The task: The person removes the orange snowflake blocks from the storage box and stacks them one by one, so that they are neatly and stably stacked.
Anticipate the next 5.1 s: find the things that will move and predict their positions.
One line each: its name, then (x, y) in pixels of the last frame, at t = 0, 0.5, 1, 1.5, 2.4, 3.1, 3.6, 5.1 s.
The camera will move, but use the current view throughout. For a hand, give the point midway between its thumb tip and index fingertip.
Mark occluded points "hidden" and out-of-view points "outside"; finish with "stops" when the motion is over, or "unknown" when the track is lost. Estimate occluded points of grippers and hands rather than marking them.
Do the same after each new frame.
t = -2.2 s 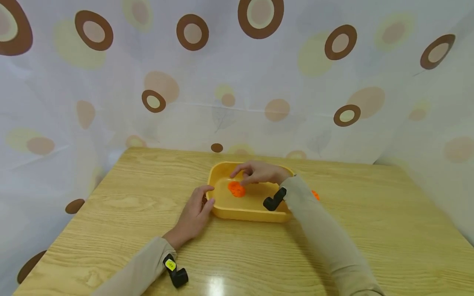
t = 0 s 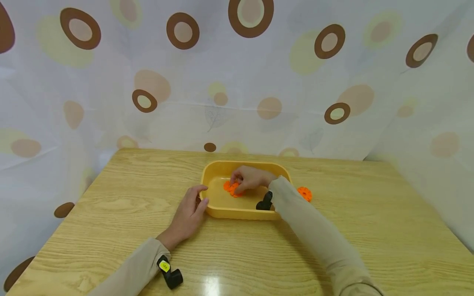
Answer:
orange snowflake block: (235, 190) (236, 192) (235, 187) (250, 177) (278, 179) (294, 183) (305, 186) (304, 192)
right hand: (239, 188) (242, 188) (240, 182) (257, 174) (285, 176) (297, 180) (309, 182) (309, 181)

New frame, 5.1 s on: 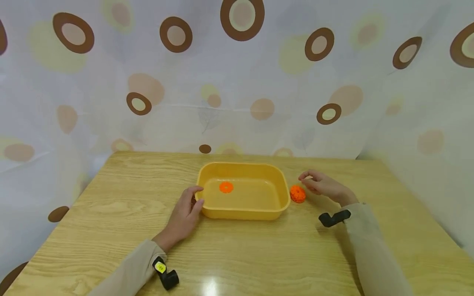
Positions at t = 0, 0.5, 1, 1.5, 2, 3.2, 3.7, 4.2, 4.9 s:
right hand: (303, 180) (286, 170) (272, 160) (254, 162) (240, 170) (233, 185) (233, 187) (232, 186) (239, 191)

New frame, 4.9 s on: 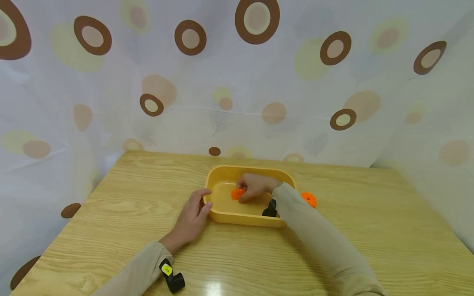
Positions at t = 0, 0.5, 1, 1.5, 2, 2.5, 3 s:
orange snowflake block: (238, 193) (238, 190) (242, 186) (254, 178) (280, 172) (292, 177) (306, 185)
right hand: (247, 195) (242, 184) (247, 182) (259, 173) (285, 168) (299, 174) (311, 182)

